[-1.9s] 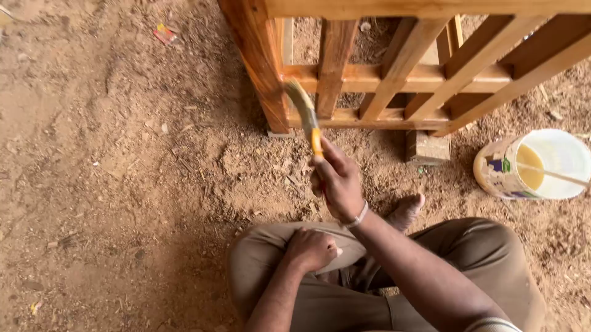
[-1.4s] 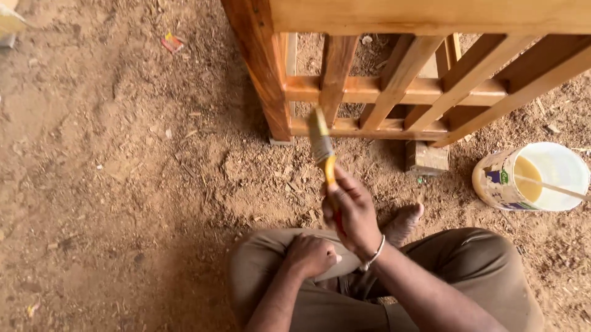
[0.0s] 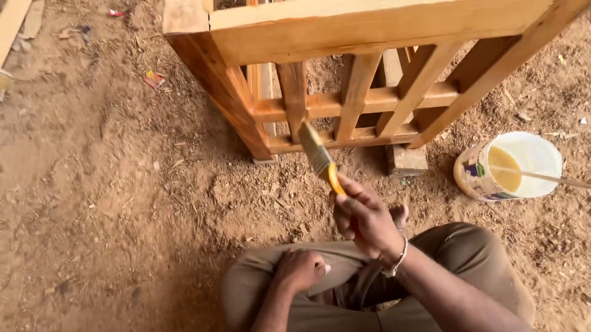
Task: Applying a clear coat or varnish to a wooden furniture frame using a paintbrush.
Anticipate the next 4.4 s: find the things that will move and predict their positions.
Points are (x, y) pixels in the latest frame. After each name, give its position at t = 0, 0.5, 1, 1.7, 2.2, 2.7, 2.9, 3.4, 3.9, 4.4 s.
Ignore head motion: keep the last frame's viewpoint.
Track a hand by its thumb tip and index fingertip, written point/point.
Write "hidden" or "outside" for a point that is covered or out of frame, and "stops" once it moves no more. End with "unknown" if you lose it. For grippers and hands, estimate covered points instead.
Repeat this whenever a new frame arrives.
paintbrush with yellow and red handle: (331, 172) (378, 153) (378, 164) (444, 158) (446, 158) (444, 150) (455, 158) (442, 151) (482, 171) (401, 178)
right hand: (338, 195)/(327, 170) (382, 175)/(379, 162) (383, 197)/(385, 175) (450, 182)/(448, 156) (443, 186)/(443, 158) (447, 179)/(445, 154) (451, 189)/(451, 162) (444, 183)/(444, 158) (465, 193)/(475, 174) (404, 200)/(404, 182)

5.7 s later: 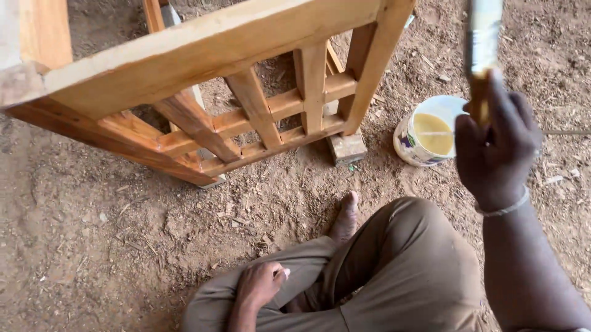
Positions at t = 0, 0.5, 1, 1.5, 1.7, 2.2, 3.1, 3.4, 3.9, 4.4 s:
paintbrush with yellow and red handle: (481, 74) (391, 82) (162, 164) (282, 144) (288, 144) (289, 156) (320, 124) (332, 124) (308, 148) (305, 159)
right hand: (471, 110)/(493, 69) (379, 140)/(388, 101) (195, 206)/(180, 171) (303, 179)/(288, 148) (313, 172)/(296, 152) (312, 180)/(296, 157) (340, 148)/(326, 123) (348, 146)/(335, 126) (332, 155)/(316, 148) (321, 178)/(311, 161)

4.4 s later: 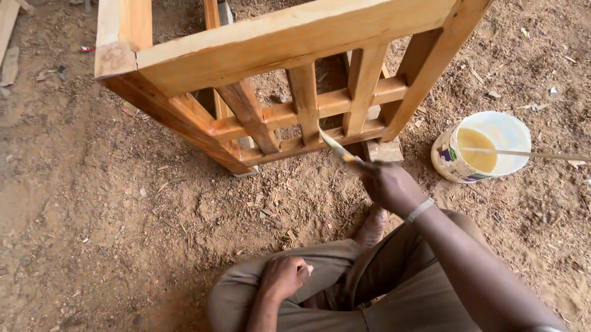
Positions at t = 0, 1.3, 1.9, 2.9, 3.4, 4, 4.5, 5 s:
paintbrush with yellow and red handle: (347, 157) (319, 162) (445, 186) outside (590, 179) (544, 185) outside outside
white plastic varnish bucket: (481, 148) (481, 148) (481, 148) (476, 142) (482, 153) (439, 167) (497, 121) (586, 16)
thin wooden stirring stick: (534, 154) (534, 154) (534, 154) (534, 154) (559, 174) (554, 165) outside outside
left hand: (311, 269)/(303, 272) (310, 269)/(310, 271) (310, 261)/(307, 260) (437, 164)/(420, 157) (424, 169)/(420, 168) (389, 166)/(389, 161) (442, 133)/(440, 125) (508, 85)/(491, 75)
right hand: (362, 178)/(353, 159) (335, 179)/(326, 170) (474, 219)/(459, 207) outside (561, 169)/(571, 155) (508, 184)/(511, 172) (572, 120)/(575, 109) unknown

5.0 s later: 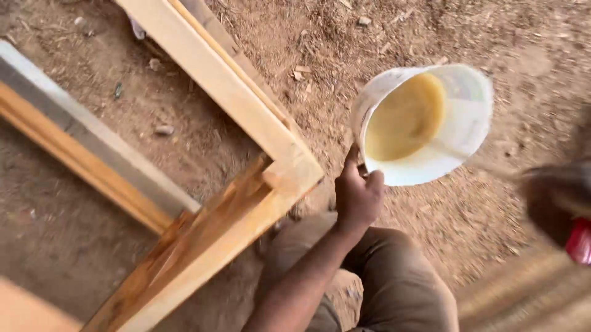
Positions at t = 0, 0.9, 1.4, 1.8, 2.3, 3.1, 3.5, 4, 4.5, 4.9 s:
paintbrush with yellow and red handle: outside hidden hidden hidden hidden outside outside outside (10, 163) outside
white plastic varnish bucket: (420, 124) hidden outside outside outside outside outside (5, 165) (9, 169) (9, 169)
thin wooden stirring stick: (416, 317) hidden hidden hidden outside outside outside outside stops
left hand: (376, 170)/(361, 138) outside outside outside outside outside outside outside/(9, 154) outside outside

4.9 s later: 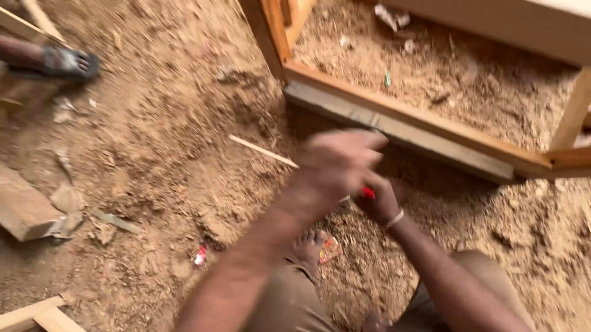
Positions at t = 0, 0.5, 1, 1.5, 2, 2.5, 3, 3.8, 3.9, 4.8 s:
paintbrush with yellow and red handle: (367, 192) (357, 186) (369, 185) outside outside outside outside (582, 216) outside (548, 215)
left hand: (373, 157)/(370, 149) (361, 151)/(364, 141) (440, 20)/outside (408, 26)/outside (419, 16)/outside outside outside outside outside outside
right hand: (352, 188)/(354, 181) (362, 194)/(363, 187) (392, 191)/(382, 191) outside outside outside outside (580, 225)/(583, 226) outside (550, 217)/(548, 216)

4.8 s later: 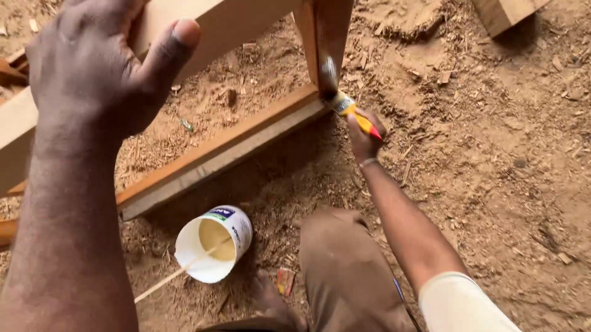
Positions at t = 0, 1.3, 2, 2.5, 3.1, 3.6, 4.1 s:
paintbrush with yellow and red handle: (354, 113) (375, 74) (283, 83) (432, 54) (377, 100) (306, 106) (335, 136)
left hand: (187, 40)/(146, 3) (185, 31)/outside outside outside outside unknown
right hand: (356, 114)/(356, 111) (375, 82)/(381, 74) (285, 113)/(289, 112) (401, 83)/(412, 61) (357, 129)/(368, 115) (297, 145)/(281, 136) (330, 150)/(326, 149)

